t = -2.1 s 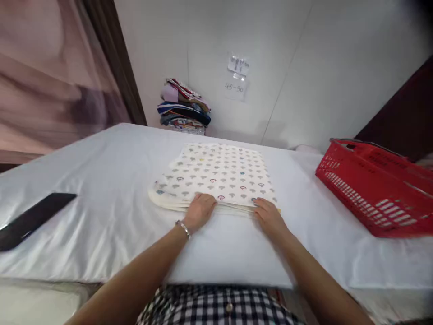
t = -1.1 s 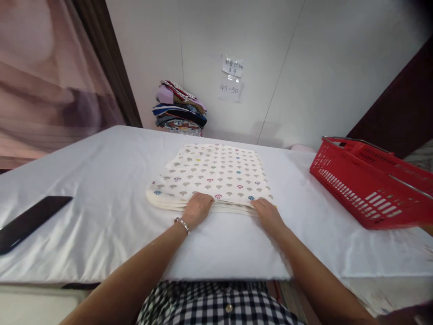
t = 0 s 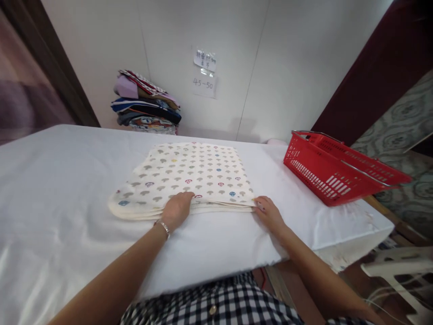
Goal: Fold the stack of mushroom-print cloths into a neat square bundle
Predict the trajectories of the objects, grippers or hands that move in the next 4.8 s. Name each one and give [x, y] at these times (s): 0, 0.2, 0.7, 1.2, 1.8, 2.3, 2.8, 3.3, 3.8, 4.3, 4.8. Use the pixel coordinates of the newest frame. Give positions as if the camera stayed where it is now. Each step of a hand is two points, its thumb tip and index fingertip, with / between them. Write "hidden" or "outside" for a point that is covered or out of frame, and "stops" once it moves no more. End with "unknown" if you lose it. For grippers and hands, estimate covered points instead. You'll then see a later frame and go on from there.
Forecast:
cream mushroom-print cloth: [191, 175] [191, 175] [194, 175] [195, 176] [194, 177] [195, 176] [195, 177] [199, 180] stops
left hand: [189, 199]/[193, 197] [190, 198]/[193, 197] [189, 199]/[194, 196] [196, 209]/[198, 212] [194, 214]/[196, 216] [193, 216]/[196, 216] [192, 216]/[196, 215] [198, 218]/[197, 215] [178, 214]/[182, 215] [160, 224]/[167, 222] [140, 228]/[149, 226]
right hand: [256, 208]/[253, 201] [257, 207]/[253, 202] [212, 206]/[209, 197] [206, 197]/[204, 199] [206, 199]/[203, 201] [206, 202]/[202, 204] [206, 213]/[202, 213] [209, 210]/[203, 211] [208, 209]/[203, 209] [206, 214]/[201, 214] [205, 215]/[201, 215]

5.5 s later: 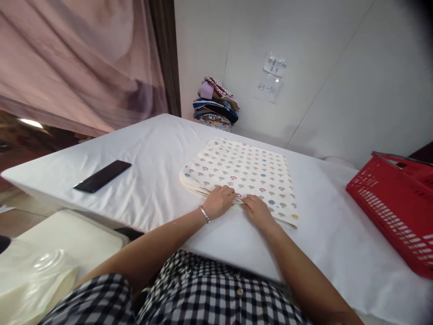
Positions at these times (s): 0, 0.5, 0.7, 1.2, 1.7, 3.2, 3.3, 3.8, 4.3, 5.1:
cream mushroom-print cloth: [244, 174] [242, 171] [240, 170] [241, 170] [242, 169] [237, 169] stops
left hand: [233, 203]/[237, 197] [236, 201]/[239, 198] [236, 201]/[240, 198] [252, 205]/[254, 205] [253, 203]/[255, 206] [252, 208]/[253, 211] [251, 208]/[254, 210] [252, 203]/[256, 203] stops
right hand: [245, 204]/[240, 202] [266, 210]/[257, 202] [269, 209]/[262, 204] [269, 205]/[262, 201] [268, 208]/[261, 202] [289, 224]/[284, 219] [296, 224]/[291, 220] [298, 224]/[294, 218] [294, 222]/[287, 212] [288, 221]/[282, 219]

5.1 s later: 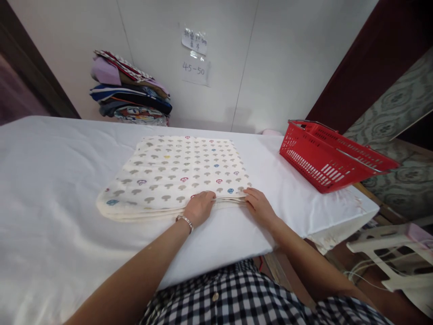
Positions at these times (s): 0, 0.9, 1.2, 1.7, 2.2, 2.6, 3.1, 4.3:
cream mushroom-print cloth: [181, 171] [182, 171] [182, 172] [182, 171] [182, 171] [182, 171] [183, 171] [199, 176]
left hand: [212, 200]/[213, 200] [215, 204]/[215, 205] [216, 207]/[216, 208] [219, 205]/[218, 207] [213, 204]/[216, 207] [218, 210]/[219, 209] [217, 208]/[217, 209] [142, 223]/[149, 216]
right hand: [247, 201]/[242, 202] [247, 205]/[242, 205] [247, 207]/[242, 208] [246, 209]/[241, 208] [244, 209]/[239, 208] [245, 212]/[238, 209] [250, 216]/[242, 206] [233, 223]/[228, 206]

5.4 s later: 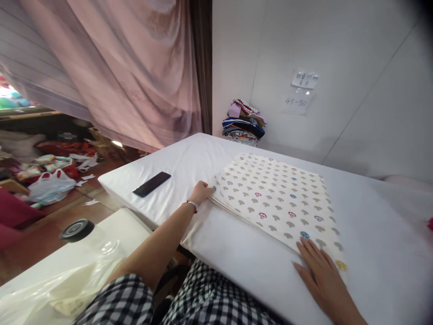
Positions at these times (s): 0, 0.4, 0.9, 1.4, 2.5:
left hand: [212, 190]/[207, 187] [208, 190]/[206, 185] [210, 197]/[210, 202] [204, 196]/[209, 199] [207, 198]/[212, 200]

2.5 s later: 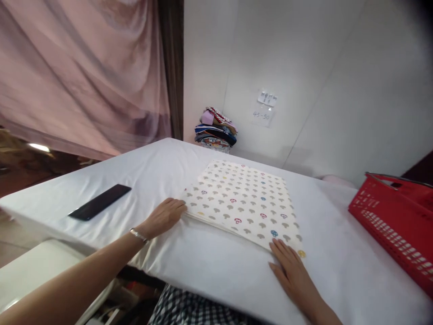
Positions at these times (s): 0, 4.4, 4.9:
left hand: [181, 212]/[186, 213] [214, 159]/[210, 158] [212, 160]/[208, 159]

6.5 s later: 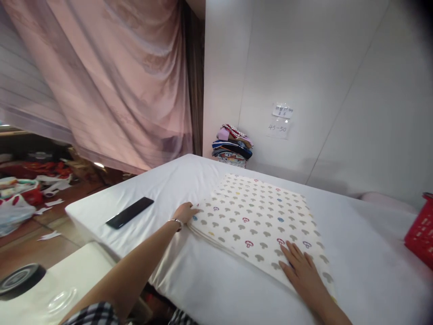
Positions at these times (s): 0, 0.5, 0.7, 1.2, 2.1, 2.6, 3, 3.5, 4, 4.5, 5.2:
cream mushroom-print cloth: [260, 218] [262, 217] [263, 220] [263, 221] [261, 220] [257, 219] [262, 220] [278, 224] [277, 223] [282, 226] [287, 226]
left hand: [197, 210]/[194, 210] [195, 212]/[192, 213] [191, 217]/[188, 217] [190, 218]/[187, 219] [193, 219]/[189, 223] [199, 211]/[198, 214] [223, 194]/[224, 192] [305, 267]/[310, 264] [303, 269]/[312, 266] [272, 259]/[280, 262] [256, 250]/[264, 250]
right hand: [282, 264]/[280, 247] [285, 265]/[282, 250] [285, 272]/[279, 257] [277, 282]/[271, 266] [273, 283]/[267, 262] [275, 271]/[269, 259] [307, 249]/[300, 247] [318, 246]/[316, 239] [312, 252]/[315, 239] [308, 254]/[315, 241] [321, 274]/[327, 255]

